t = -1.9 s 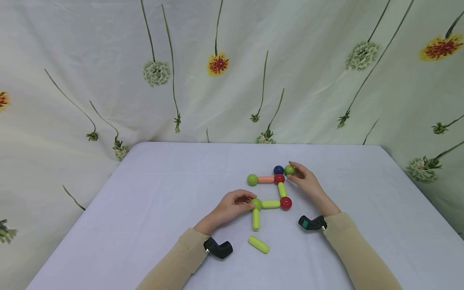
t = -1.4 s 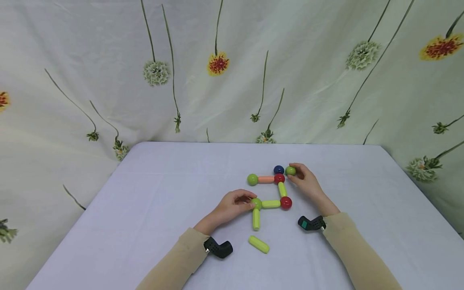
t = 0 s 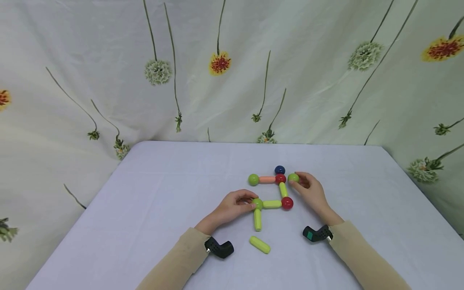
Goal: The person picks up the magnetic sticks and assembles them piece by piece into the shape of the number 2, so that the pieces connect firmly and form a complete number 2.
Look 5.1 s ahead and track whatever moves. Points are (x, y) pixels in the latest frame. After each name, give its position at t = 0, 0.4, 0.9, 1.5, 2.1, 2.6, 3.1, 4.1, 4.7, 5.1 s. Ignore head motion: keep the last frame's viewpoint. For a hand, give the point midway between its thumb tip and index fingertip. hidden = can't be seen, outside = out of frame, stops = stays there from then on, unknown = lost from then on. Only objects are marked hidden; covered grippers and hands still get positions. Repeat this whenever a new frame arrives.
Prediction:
green magnetic ball: (293, 178) (294, 185) (287, 189) (270, 205) (264, 220) (263, 229) (262, 234) stops
right hand: (283, 177) (283, 183) (276, 188) (260, 205) (253, 220) (253, 229) (252, 232) stops

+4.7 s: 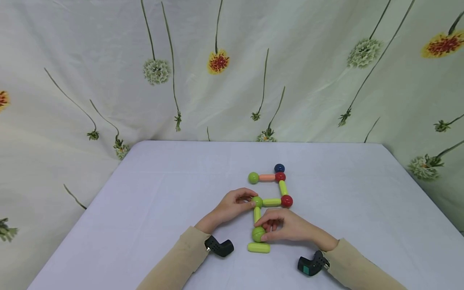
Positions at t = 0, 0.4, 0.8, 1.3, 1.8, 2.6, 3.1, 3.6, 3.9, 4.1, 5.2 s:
yellow-green magnetic stick: (259, 248) (259, 248) (259, 248) (259, 248) (258, 248) (260, 248) (271, 243) (278, 236) stops
left hand: (246, 199) (247, 199) (246, 197) (245, 205) (247, 222) (247, 227) (248, 228) stops
right hand: (250, 231) (249, 231) (252, 230) (256, 239) (256, 244) (256, 246) (267, 241) (274, 234) stops

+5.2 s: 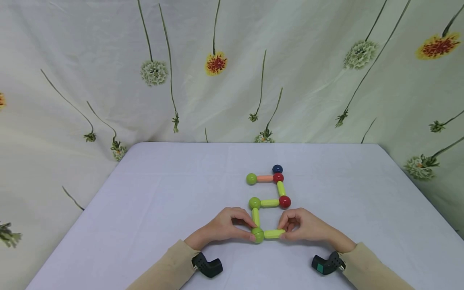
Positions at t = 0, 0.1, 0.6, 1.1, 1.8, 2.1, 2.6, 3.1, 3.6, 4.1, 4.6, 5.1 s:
dark blue magnetic ball: (278, 169) (278, 169) (278, 169) (278, 169) (278, 169) (278, 169) (278, 169) (278, 169) (278, 169) (283, 169) (292, 174) (298, 188)

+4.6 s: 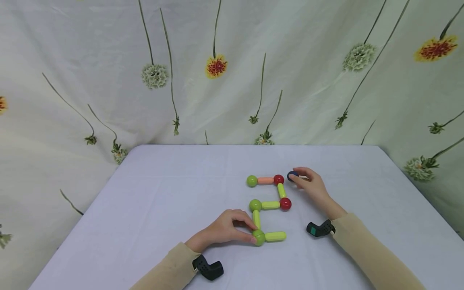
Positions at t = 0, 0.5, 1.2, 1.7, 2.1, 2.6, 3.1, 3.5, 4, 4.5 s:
dark blue magnetic ball: (293, 176) (298, 190) (300, 212) (297, 223) (296, 227) (294, 229) stops
right hand: (282, 172) (286, 186) (288, 210) (285, 222) (283, 226) stops

